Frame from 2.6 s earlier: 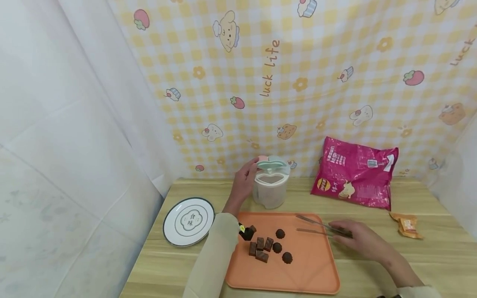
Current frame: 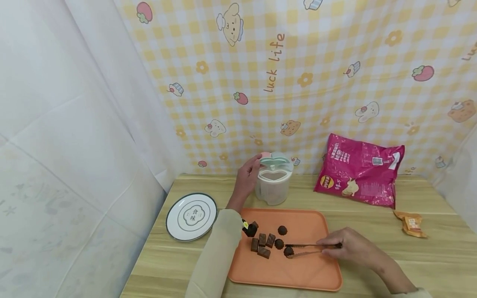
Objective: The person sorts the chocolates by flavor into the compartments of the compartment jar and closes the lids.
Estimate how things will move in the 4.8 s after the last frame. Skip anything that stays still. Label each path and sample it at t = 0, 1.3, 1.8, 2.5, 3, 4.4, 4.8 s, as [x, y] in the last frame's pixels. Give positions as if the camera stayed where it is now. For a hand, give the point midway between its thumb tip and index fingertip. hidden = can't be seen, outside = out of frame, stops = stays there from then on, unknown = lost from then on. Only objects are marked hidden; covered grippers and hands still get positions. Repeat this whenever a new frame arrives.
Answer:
metal tongs: [313, 248] [316, 228] [309, 201] [298, 182] [299, 183] [305, 193] [305, 212]
round dark chocolate: [288, 252] [288, 225] [282, 194] [276, 173] [277, 175] [272, 198] [272, 198]
right hand: [319, 252] [321, 232] [314, 207] [303, 189] [304, 189] [309, 199] [311, 215]

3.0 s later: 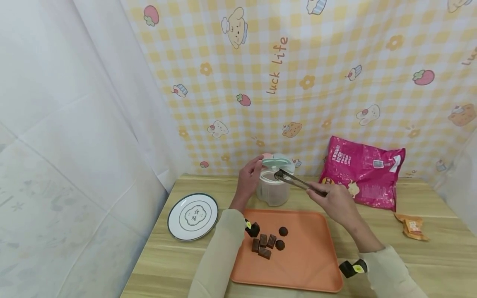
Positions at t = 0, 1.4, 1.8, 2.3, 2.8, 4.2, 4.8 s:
metal tongs: [300, 184] [306, 194] [307, 212] [307, 232] [306, 236] [305, 234] [305, 220]
round dark chocolate: [279, 175] [274, 199] stops
round dark chocolate: [280, 245] [280, 245] [280, 245] [280, 245] [280, 245] [279, 237] [278, 221]
right hand: [306, 189] [310, 199] [312, 216] [311, 235] [310, 239] [310, 237] [311, 223]

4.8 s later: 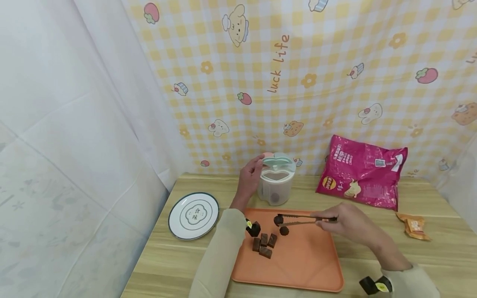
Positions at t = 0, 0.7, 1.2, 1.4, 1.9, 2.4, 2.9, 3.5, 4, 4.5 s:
metal tongs: [306, 219] [305, 188] [306, 183] [306, 183] [306, 183] [308, 185] [310, 204] [308, 224] [306, 227] [306, 228]
round dark chocolate: [279, 220] [277, 182] [281, 175] [281, 175] [280, 197] stops
right hand: [313, 222] [310, 194] [311, 189] [311, 189] [311, 189] [313, 192] [316, 209] [314, 226] [312, 230] [312, 230]

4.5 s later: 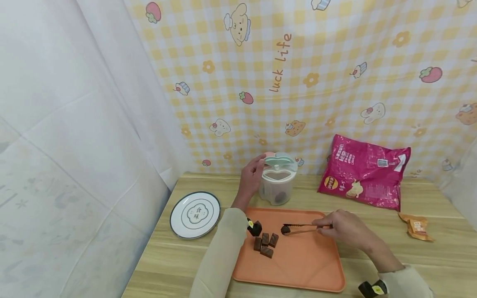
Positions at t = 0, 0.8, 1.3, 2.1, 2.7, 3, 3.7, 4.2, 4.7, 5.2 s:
metal tongs: [308, 228] [308, 214] [309, 193] [303, 184] [303, 185] [303, 185] [304, 187] [313, 200] [318, 226] [321, 232]
round dark chocolate: [285, 229] [281, 212] [282, 183] [279, 174] [281, 175] [279, 177] [275, 197] hidden hidden hidden
right hand: [314, 230] [313, 219] [315, 200] [307, 192] [308, 193] [307, 192] [308, 193] [318, 205] [324, 230] [327, 236]

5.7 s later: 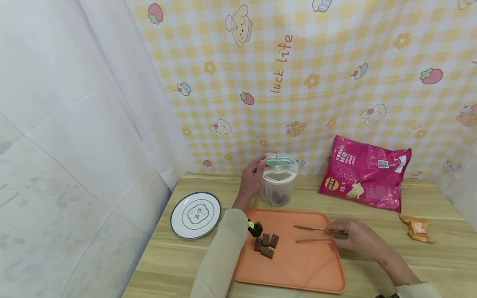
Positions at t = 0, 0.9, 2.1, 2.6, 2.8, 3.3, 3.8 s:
right hand: [325, 237] [321, 218] [288, 157] [287, 160] [287, 161] [284, 165] [283, 169]

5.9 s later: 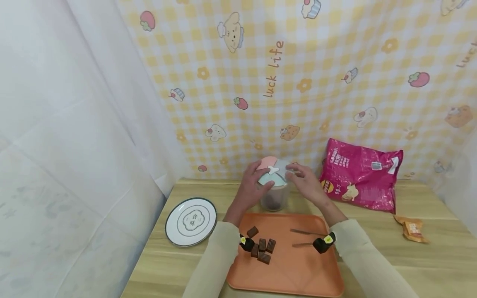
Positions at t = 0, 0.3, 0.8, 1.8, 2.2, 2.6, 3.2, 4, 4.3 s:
right hand: [284, 170] [289, 170] [292, 170] [281, 178] [281, 178] [281, 180] [280, 180] [282, 173] [285, 174]

